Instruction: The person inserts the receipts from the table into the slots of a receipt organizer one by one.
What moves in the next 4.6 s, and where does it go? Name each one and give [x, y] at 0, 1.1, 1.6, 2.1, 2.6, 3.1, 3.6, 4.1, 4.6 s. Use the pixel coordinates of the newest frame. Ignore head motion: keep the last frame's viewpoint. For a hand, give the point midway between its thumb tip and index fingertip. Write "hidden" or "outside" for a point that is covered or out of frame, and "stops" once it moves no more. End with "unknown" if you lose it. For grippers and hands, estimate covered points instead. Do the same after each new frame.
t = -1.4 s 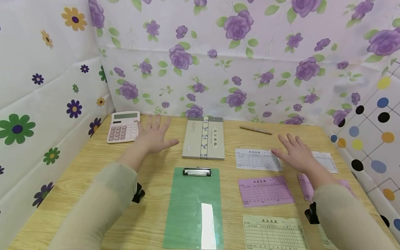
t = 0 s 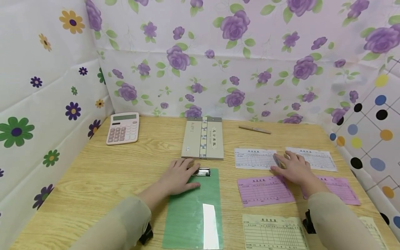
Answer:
white receipt: [257, 159] [257, 159] [257, 158] [255, 159] [256, 159] [257, 158] [256, 155] [246, 158] [224, 177]
left hand: [199, 173] [199, 171] [198, 171] [198, 171] [198, 171] [198, 172] [193, 173] [190, 173] [189, 174]
right hand: [268, 160] [266, 159] [266, 159] [266, 158] [266, 154] [267, 152] [266, 148] [257, 151] [234, 165]

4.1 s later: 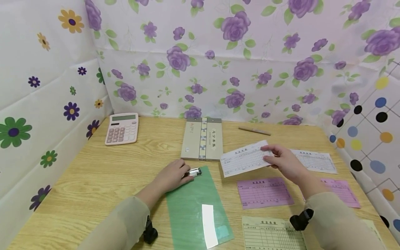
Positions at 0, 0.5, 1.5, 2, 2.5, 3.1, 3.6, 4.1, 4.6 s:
white receipt: [246, 159] [224, 179] [192, 198] [189, 196] [188, 192] [187, 189] [188, 187] stops
right hand: [257, 152] [234, 167] [203, 184] [201, 183] [200, 180] [198, 178] [199, 176] [206, 174] [255, 183]

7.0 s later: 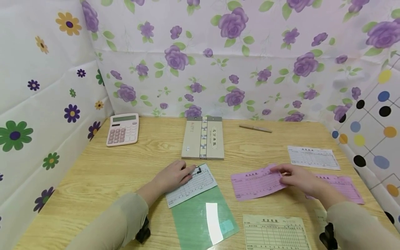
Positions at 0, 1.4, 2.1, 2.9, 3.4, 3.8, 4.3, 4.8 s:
pink receipt: [259, 183] [205, 193] [192, 194] [189, 192] [189, 190] [189, 187] stops
right hand: [270, 173] [220, 179] [203, 180] [200, 180] [200, 178] [199, 174] [199, 173] [213, 173]

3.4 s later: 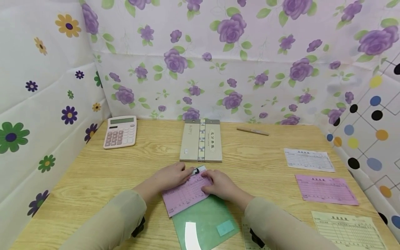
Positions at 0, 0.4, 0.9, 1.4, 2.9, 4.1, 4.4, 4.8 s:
yellow receipt: [265, 233] [265, 233] [265, 233] [265, 233] [277, 232] [268, 204] [269, 203] [266, 193]
right hand: [199, 180] [198, 177] [198, 175] [211, 175] [257, 203] [261, 184] [266, 188] [264, 180]

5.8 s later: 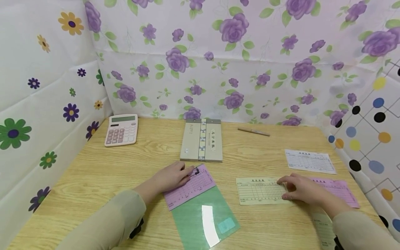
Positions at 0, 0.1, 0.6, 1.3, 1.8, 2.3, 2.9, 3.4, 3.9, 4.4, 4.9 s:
yellow receipt: [263, 191] [263, 191] [263, 191] [261, 186] [253, 177] [233, 182] [203, 192] [192, 196] [191, 195] [189, 193] [188, 189]
right hand: [274, 188] [274, 188] [273, 187] [273, 176] [267, 167] [245, 169] [217, 177] [205, 180] [203, 181] [202, 181] [200, 178]

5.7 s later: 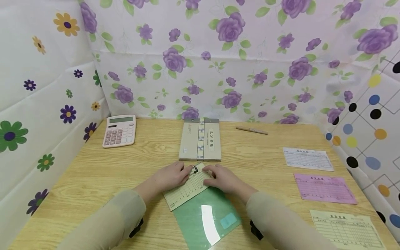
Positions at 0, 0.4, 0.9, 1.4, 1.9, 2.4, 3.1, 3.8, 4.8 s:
white receipt: [308, 159] [308, 159] [308, 159] [308, 159] [305, 159] [301, 159] [293, 156] [293, 157] [287, 153]
right hand: [201, 174] [216, 172] [237, 167] [270, 158] [300, 155] [298, 159] [302, 159] [300, 161] [298, 152]

